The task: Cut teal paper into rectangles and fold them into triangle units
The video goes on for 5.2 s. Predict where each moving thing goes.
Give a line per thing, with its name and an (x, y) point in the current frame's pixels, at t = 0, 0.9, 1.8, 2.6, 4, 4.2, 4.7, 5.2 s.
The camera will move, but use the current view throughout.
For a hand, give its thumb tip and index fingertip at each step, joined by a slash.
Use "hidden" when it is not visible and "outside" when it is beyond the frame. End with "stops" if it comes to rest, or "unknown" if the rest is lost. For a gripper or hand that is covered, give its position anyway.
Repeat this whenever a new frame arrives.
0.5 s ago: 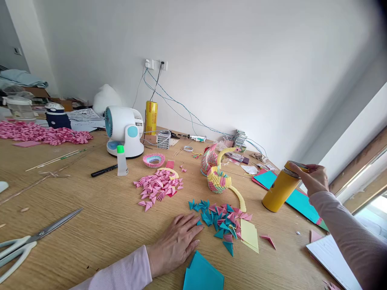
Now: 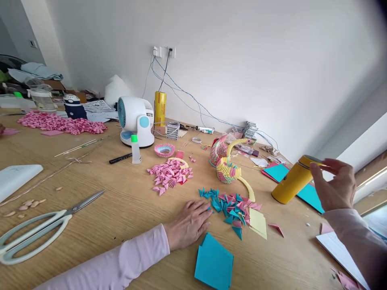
teal paper rectangle: hidden (215, 268) (225, 228) (226, 239) (225, 238) (225, 237) (222, 233) (274, 213)
left hand: (210, 224)/(215, 215) (208, 211)/(211, 212) (221, 225)/(217, 231) (213, 229)/(218, 235) (221, 235)/(210, 237) (220, 234)/(215, 242) (218, 230)/(208, 238) (219, 229)/(218, 231)
right hand: (310, 169)/(315, 166) outside/(215, 265) (238, 237)/(234, 232) (240, 239)/(236, 243) (236, 240)/(230, 245) (235, 242)/(229, 245) (242, 234)/(244, 249) (282, 219)/(288, 214)

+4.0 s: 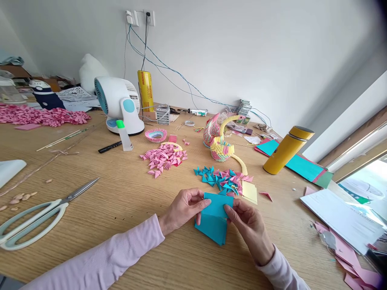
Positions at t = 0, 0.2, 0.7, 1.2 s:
teal paper rectangle: (218, 205) (217, 204) (214, 202) (263, 181)
left hand: (214, 203)/(204, 206) (213, 203)/(209, 210) (211, 200)/(202, 208) (212, 199)/(211, 201)
right hand: (227, 206)/(222, 211) (226, 207)/(221, 211) (233, 200)/(235, 213) (269, 185)/(276, 181)

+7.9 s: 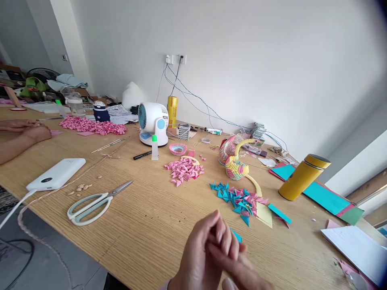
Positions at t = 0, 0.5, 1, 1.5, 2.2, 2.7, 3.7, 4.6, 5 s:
teal paper rectangle: hidden hidden hidden hidden (228, 236) (230, 225) (229, 230) (231, 230) (247, 221)

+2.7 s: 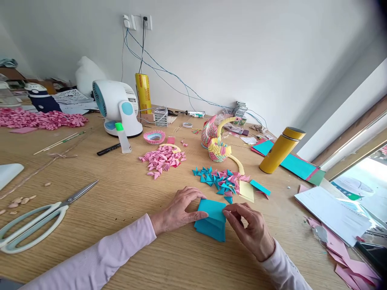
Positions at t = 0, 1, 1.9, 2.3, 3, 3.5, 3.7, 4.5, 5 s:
teal paper rectangle: (212, 211) (210, 217) (213, 217) (229, 204) (236, 213) (240, 223) (235, 214) (222, 209) (222, 209)
stack of teal paper rectangles: (210, 227) (210, 227) (210, 227) (211, 226) (213, 224) (218, 226) stops
left hand: (207, 217)/(207, 200) (209, 225)/(209, 208) (208, 231)/(211, 213) (210, 243)/(213, 209) (211, 223)/(206, 197) (210, 222)/(201, 204) (218, 207)/(215, 195) (219, 205)/(223, 205) (215, 199)/(217, 201)
right hand: (226, 213)/(224, 217) (226, 228)/(218, 222) (229, 224)/(225, 225) (242, 200)/(241, 211) (240, 203)/(242, 214) (240, 208)/(240, 215) (243, 201)/(240, 211) (234, 205)/(228, 203) (234, 207)/(229, 209)

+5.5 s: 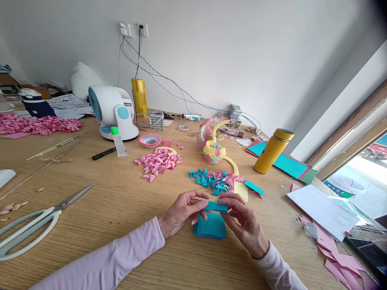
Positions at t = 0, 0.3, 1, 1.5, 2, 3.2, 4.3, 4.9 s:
left hand: (210, 202)/(210, 199) (217, 218)/(212, 207) (213, 209)/(211, 214) (213, 210)/(210, 213) (212, 212)/(212, 211) (214, 212)/(211, 221) stops

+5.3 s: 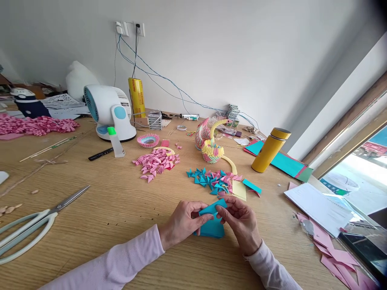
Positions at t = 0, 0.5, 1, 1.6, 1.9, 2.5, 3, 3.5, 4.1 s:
teal paper rectangle: (213, 208) (213, 208) (214, 210) (214, 206) (214, 204) (217, 204) (215, 203) (213, 199) (211, 206)
left hand: (214, 217)/(213, 219) (214, 216)/(212, 220) (213, 216)/(211, 216) (213, 214)/(212, 216) (214, 212)/(207, 218) (213, 217)/(211, 222) (212, 209)/(209, 212) (212, 207)/(208, 212) (210, 205)/(208, 203)
right hand: (217, 208)/(219, 200) (216, 209)/(218, 201) (214, 213)/(215, 203) (218, 205)/(219, 213) (214, 206)/(215, 213) (225, 200)/(226, 208) (217, 205)/(219, 212) (212, 208)/(211, 210) (215, 206)/(214, 205)

